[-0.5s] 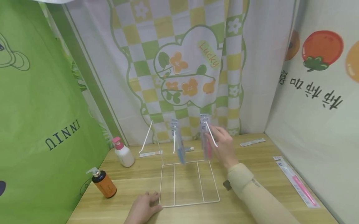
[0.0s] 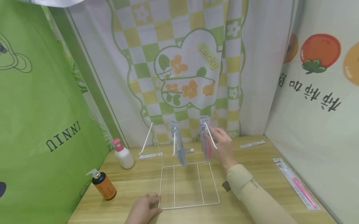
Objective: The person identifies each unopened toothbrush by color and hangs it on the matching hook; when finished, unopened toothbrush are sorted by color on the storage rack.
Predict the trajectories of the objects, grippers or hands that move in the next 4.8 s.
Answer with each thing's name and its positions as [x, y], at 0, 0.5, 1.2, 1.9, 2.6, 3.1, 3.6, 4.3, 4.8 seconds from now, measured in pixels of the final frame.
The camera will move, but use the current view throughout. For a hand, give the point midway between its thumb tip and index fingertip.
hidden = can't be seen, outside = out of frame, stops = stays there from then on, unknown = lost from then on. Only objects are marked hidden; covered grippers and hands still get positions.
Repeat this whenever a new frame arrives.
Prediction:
packaged pink toothbrush: [296, 184] [296, 184] [296, 184] [296, 184] [294, 182] [294, 182] [293, 179] [265, 166] [245, 176]
right hand: [209, 131] [209, 130] [236, 138] [290, 160] [284, 164] [283, 164] [283, 158] [260, 146] [236, 158]

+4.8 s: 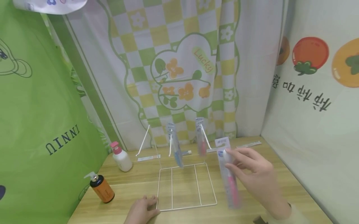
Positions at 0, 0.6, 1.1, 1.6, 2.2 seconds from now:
packaged pink toothbrush: [229, 173] [215, 174] [209, 162] [204, 148] [202, 143]
right hand: [229, 158] [216, 160] [211, 154] [207, 142] [206, 137]

